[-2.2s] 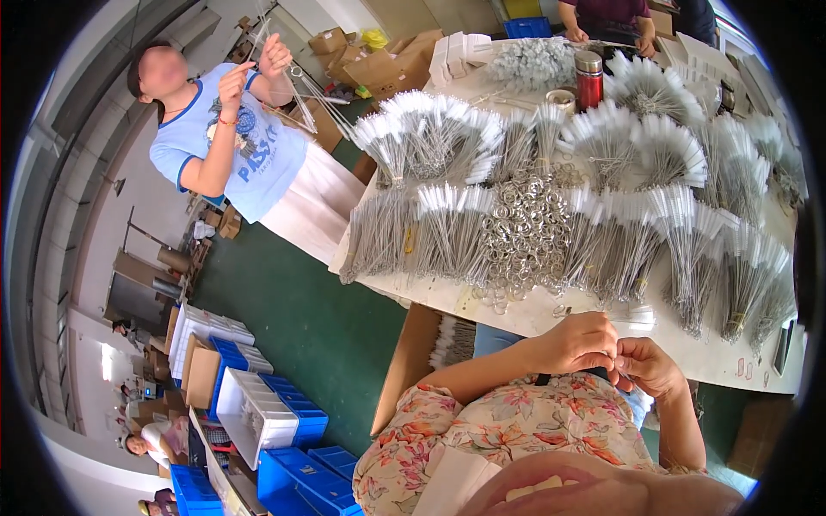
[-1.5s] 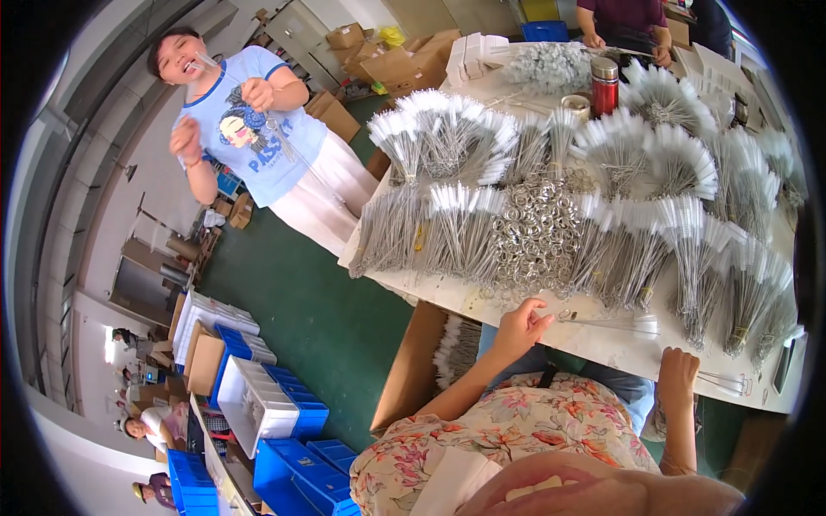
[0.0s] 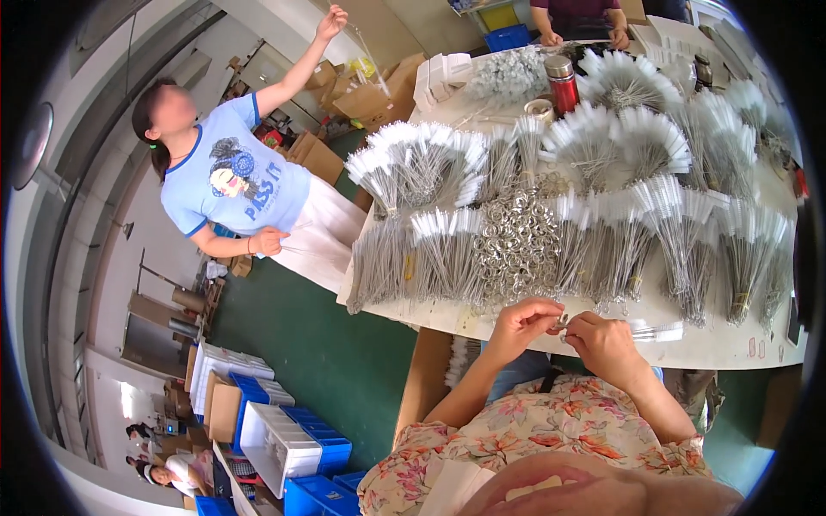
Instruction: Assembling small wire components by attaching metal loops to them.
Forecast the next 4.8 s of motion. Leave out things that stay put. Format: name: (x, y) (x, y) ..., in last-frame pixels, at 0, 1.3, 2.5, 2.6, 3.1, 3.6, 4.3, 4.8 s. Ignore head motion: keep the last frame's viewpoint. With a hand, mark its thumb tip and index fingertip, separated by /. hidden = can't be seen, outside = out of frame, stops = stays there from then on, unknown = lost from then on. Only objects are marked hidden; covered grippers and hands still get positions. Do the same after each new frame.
wire brush set on a ring: (619, 330) (581, 303) (559, 267) (559, 269) (526, 248) (506, 272) (501, 271) (532, 300)
left hand: (550, 320)/(559, 311) (547, 298)/(560, 276) (522, 242)/(526, 210) (523, 236)/(526, 212) (519, 232)/(523, 225) (529, 242)/(529, 236) (524, 239)/(527, 237) (525, 260)/(526, 259)
right hand: (572, 338)/(576, 334) (586, 295)/(584, 296) (544, 249)/(541, 255) (542, 244)/(537, 253) (544, 242)/(542, 248) (548, 245)/(547, 252) (640, 279)/(567, 254) (760, 402)/(706, 433)

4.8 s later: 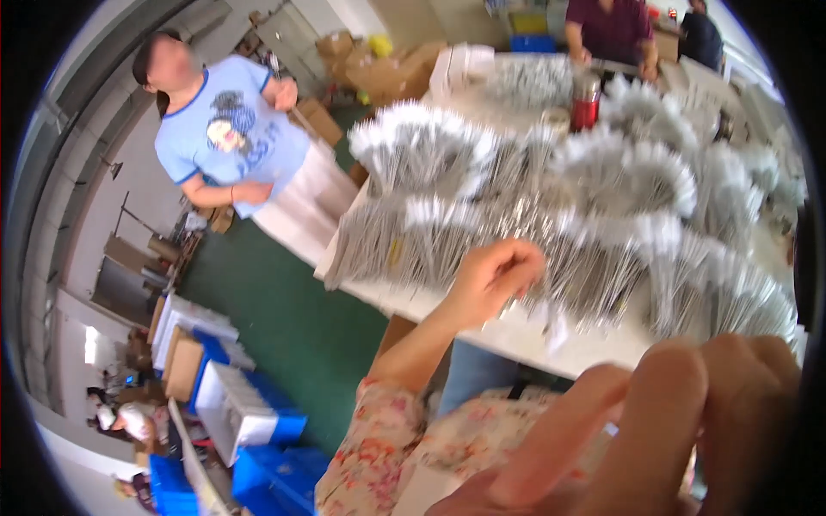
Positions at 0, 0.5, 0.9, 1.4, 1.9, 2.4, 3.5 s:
wire brush set on a ring: (550, 307) (546, 303) (549, 306) (550, 296) (566, 300) (537, 280) (376, 371)
left hand: (527, 263)/(527, 262) (543, 277)/(543, 273) (543, 280)/(541, 275) (535, 263)/(539, 265) (537, 254)/(543, 257) (508, 216)/(517, 218) (417, 343)/(416, 338)
right hand: (754, 427)/(716, 448) (622, 351)/(594, 323) (561, 286)/(550, 282) (551, 282)/(549, 280) (558, 270)/(557, 275) (530, 240)/(529, 240) (500, 322)/(495, 328)

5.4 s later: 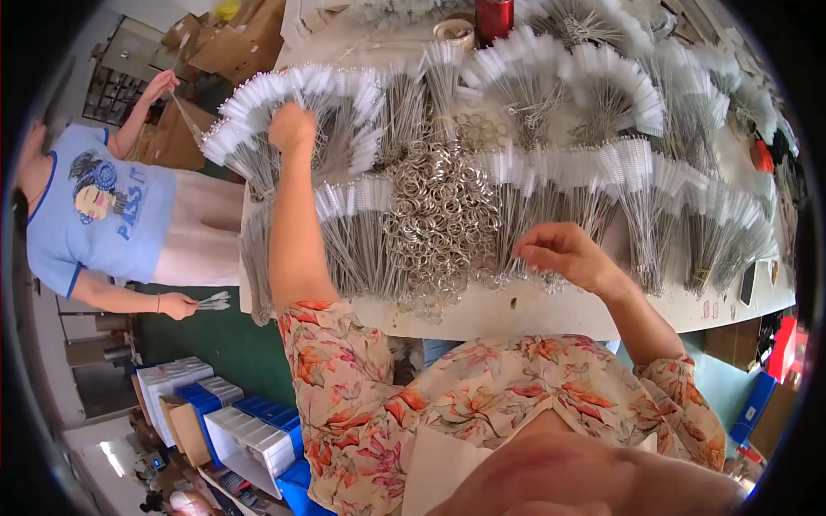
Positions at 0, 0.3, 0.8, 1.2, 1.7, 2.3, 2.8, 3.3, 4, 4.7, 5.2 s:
wire brush set with white tips: hidden (287, 79) (381, 88) (387, 77) (292, 197) (310, 267) (352, 286) (457, 198) (531, 288) (571, 341) (627, 291)
left hand: (312, 108)/(299, 112) (304, 82)/(298, 86) (406, 94)/(394, 98) (394, 83)/(390, 81) (312, 130)/(321, 119) (323, 269)/(336, 255) (344, 285)/(358, 277) (492, 229)/(495, 206) (532, 277)/(535, 265) (529, 333)/(524, 325) (474, 243)/(471, 239)
right hand: (530, 248)/(522, 253) (520, 259)/(514, 261) (527, 70)/(527, 69) (507, 55)/(513, 52) (668, 91)/(664, 85) (729, 69)/(720, 64) (695, 96)/(694, 95) (611, 116)/(581, 106) (554, 208)/(535, 212) (536, 334)/(530, 341) (586, 312)/(585, 309)

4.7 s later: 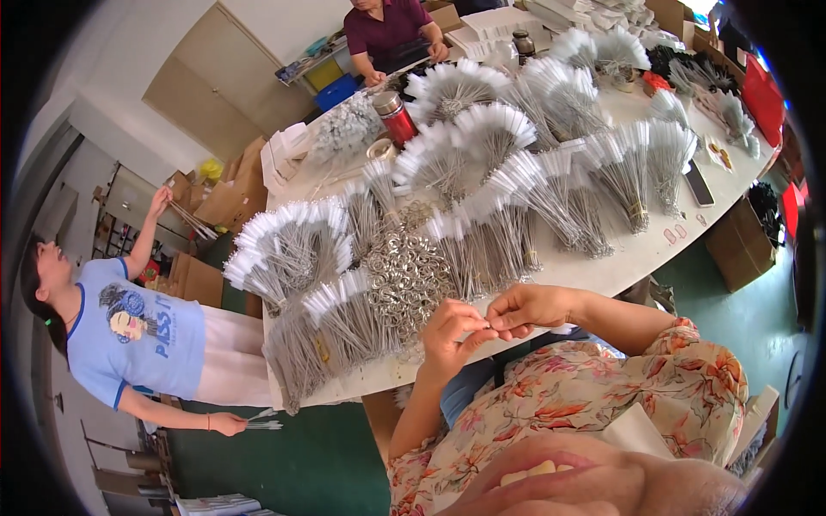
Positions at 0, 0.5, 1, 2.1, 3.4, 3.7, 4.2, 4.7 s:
wire brush set with white tips: (529, 316) (587, 271) (587, 278) (516, 297) (447, 307) (442, 309) (438, 303) (446, 313)
metal ring: hidden hidden (441, 294) (463, 304) (443, 310) (433, 310) stops
left hand: (490, 326)/(481, 320) (442, 295)/(438, 293) (444, 292)/(437, 293) (455, 292)/(455, 281) (439, 326)/(420, 302) (432, 322)/(419, 300) (434, 315)/(405, 284) (430, 312)/(423, 287)
right hand: (494, 323)/(496, 334) (562, 309)/(560, 306) (542, 306)/(543, 303) (474, 300)/(471, 302) (452, 306)/(442, 310) (445, 310)/(439, 313) (441, 301)/(436, 302) (451, 313)/(451, 316)

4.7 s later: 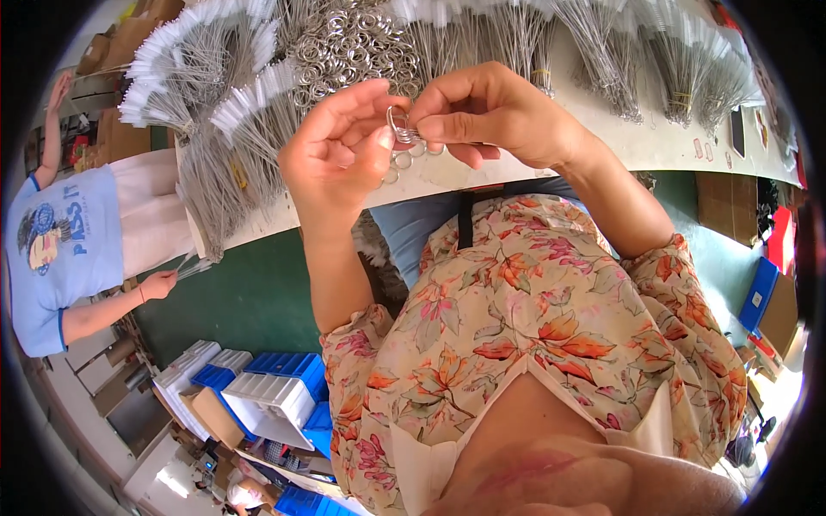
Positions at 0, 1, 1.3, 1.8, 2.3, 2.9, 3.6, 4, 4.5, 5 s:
wire brush set with white tips: (419, 135) (545, 147) stops
second small bunch of wire brushes: hidden hidden hidden (248, 129) (208, 128) (233, 111) (270, 92) (269, 98) (290, 120) (318, 82)
metal ring: (398, 124) (473, 161) (472, 158) stops
left hand: (387, 128)/(377, 84) (210, 185)/(206, 189) (198, 182)/(195, 184) (268, 111)/(257, 121) (213, 118)/(210, 111) (241, 116)/(244, 99) (277, 103)/(289, 90) (270, 106)/(283, 94) (289, 125)/(300, 114) (336, 92)/(350, 80)
right hand: (424, 134)/(423, 138) (492, 160)/(483, 153) (494, 164)/(486, 156) (443, 36)/(457, 30) outside (603, 6)/(617, 8) outside/(633, 2) unknown

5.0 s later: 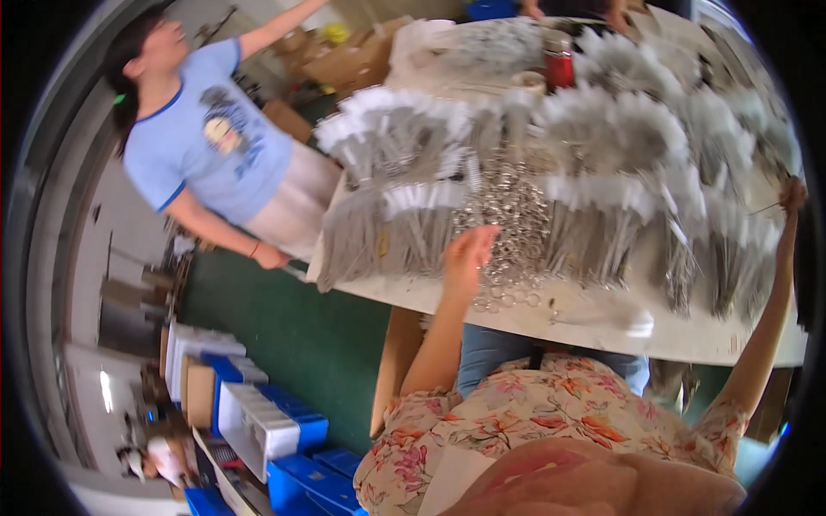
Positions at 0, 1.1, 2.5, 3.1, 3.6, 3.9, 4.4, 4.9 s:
wire brush set with white tips: (607, 321) (607, 321) (607, 321) (624, 332) (570, 281) (559, 286) (569, 272) (571, 278)
second small bunch of wire brushes: (472, 219) (595, 272) (712, 361) (637, 335) hidden hidden hidden hidden
metal ring: (554, 313) (554, 313) (542, 314) (563, 324) (543, 269) (545, 266) (560, 245) (558, 253)
left hand: (482, 233)/(493, 228) (560, 256)/(540, 206) (545, 315)/(535, 310) (555, 313)/(552, 312) (532, 264)/(545, 251) (528, 265)/(543, 246) (537, 251)/(546, 222) (538, 242)/(544, 227)

